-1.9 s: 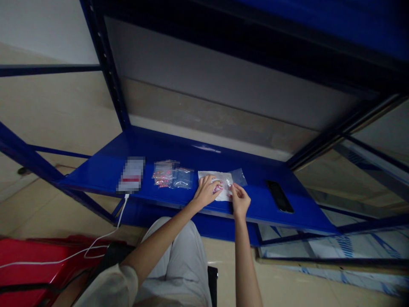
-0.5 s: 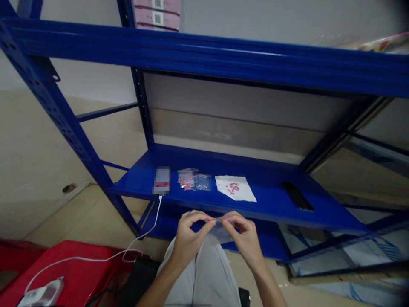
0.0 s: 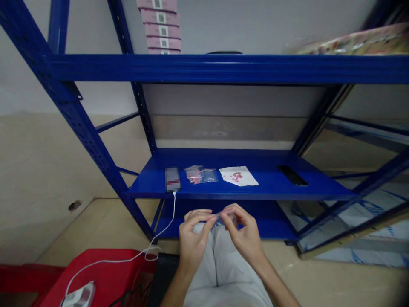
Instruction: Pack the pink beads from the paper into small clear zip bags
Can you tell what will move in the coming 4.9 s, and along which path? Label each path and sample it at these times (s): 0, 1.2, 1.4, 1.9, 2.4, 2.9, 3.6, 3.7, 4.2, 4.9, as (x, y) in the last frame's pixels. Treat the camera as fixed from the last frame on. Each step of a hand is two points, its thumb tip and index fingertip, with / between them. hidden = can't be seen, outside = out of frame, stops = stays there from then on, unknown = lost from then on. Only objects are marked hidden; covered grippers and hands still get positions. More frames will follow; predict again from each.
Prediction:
small clear zip bag: (218, 224) (202, 210) (206, 217) (210, 220) (208, 192) (197, 171) (194, 170) (194, 170) hidden hidden
small clear zip bag: hidden hidden hidden hidden hidden (210, 174) (209, 191) (210, 200) (223, 224) (219, 227)
left hand: (215, 218)/(215, 220) (202, 208)/(204, 212) (203, 213)/(206, 220) (206, 215)/(213, 216) (206, 183)/(209, 184) (197, 170)/(194, 166) (203, 200)/(212, 194) (204, 208)/(214, 204) (211, 227)/(217, 225) (215, 228)/(219, 235)
right hand: (222, 214)/(221, 221) (208, 210)/(207, 214) (210, 214)/(211, 219) (219, 215)/(219, 225) (213, 188)/(213, 187) (211, 170)/(214, 169) (215, 187)/(213, 191) (217, 198)/(215, 201) (230, 233)/(224, 231) (218, 238)/(219, 239)

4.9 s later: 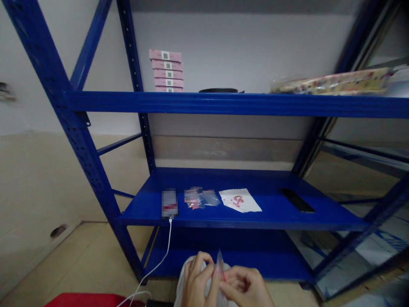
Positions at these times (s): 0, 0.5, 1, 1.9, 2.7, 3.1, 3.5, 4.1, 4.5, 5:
small clear zip bag: (220, 268) (217, 261) (235, 232) (244, 195) (244, 195) (245, 195) (243, 194) (246, 192) stops
left hand: (215, 269)/(220, 279) (209, 274)/(211, 283) (230, 231)/(225, 236) (238, 197)/(237, 199) (237, 199)/(237, 201) (237, 198)/(237, 200) (239, 199)/(238, 201) (240, 199)/(239, 199) (236, 196)/(235, 196) (236, 196)/(235, 198)
right hand: (218, 284)/(219, 285) (227, 265)/(227, 264) (244, 232)/(234, 232) (250, 194)/(252, 193) (252, 195)/(252, 195) (252, 194)/(252, 196) (247, 196)/(251, 192) (245, 197)/(246, 194) (250, 195)/(249, 194) (250, 196)/(251, 196)

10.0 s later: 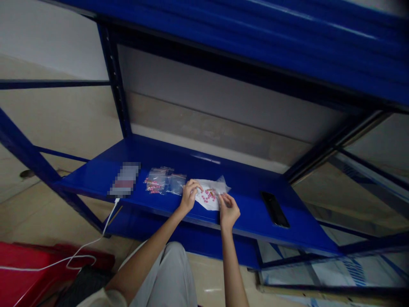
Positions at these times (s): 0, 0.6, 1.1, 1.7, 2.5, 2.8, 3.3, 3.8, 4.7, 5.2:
small clear zip bag: (222, 187) (225, 187) (227, 187) (192, 227) outside outside outside outside (133, 303) (145, 253)
left hand: (197, 188)/(203, 193) (200, 191)/(204, 195) (203, 195)/(207, 194) (188, 242)/(191, 225) outside outside outside outside (120, 290)/(124, 303) (139, 243)/(145, 247)
right hand: (221, 195)/(224, 194) (219, 195)/(224, 193) (220, 196)/(223, 193) (199, 236)/(207, 208) outside outside outside outside (135, 297)/(136, 297) (149, 243)/(150, 253)

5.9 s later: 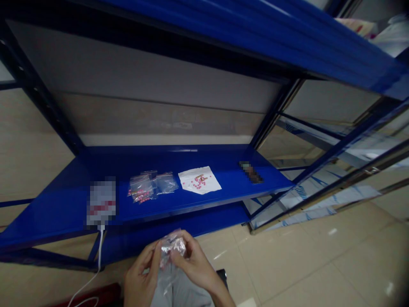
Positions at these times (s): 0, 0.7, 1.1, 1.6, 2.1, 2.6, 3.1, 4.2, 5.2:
small clear zip bag: (171, 250) (143, 184) (143, 181) (143, 185) (143, 185) (143, 185) (143, 185) hidden hidden
small clear zip bag: hidden (165, 177) (159, 184) (159, 182) (161, 189) (163, 221) (170, 227) (175, 257) (187, 221)
left hand: (162, 249)/(163, 243) (143, 187)/(143, 181) (140, 185)/(142, 181) (142, 195)/(152, 187) (147, 196)/(156, 186) (163, 226)/(162, 239) (174, 241)/(170, 253) (176, 261)/(180, 274) (178, 224)/(181, 229)
right hand: (172, 251)/(171, 242) (169, 173)/(169, 174) (164, 177)/(166, 174) (169, 180)/(167, 191) (167, 196)/(166, 194) (170, 228)/(167, 216) (173, 243)/(173, 217) (180, 276)/(184, 230) (190, 223)/(197, 206)

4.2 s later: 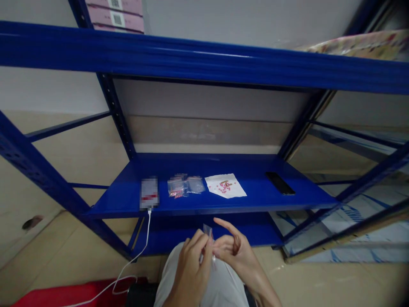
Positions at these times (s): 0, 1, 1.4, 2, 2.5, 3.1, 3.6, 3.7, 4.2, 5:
small clear zip bag: (208, 238) (217, 215) (209, 223) (235, 187) (234, 181) (232, 180) stops
left hand: (210, 241)/(213, 254) (209, 216)/(211, 221) (200, 227)/(201, 235) (217, 188)/(219, 193) (225, 182)/(224, 182) stops
right hand: (214, 250)/(215, 220) (220, 216)/(225, 204) (217, 225)/(220, 212) (238, 192)/(238, 190) (237, 181)/(239, 179) (239, 181)/(239, 180) (241, 180)/(243, 179) stops

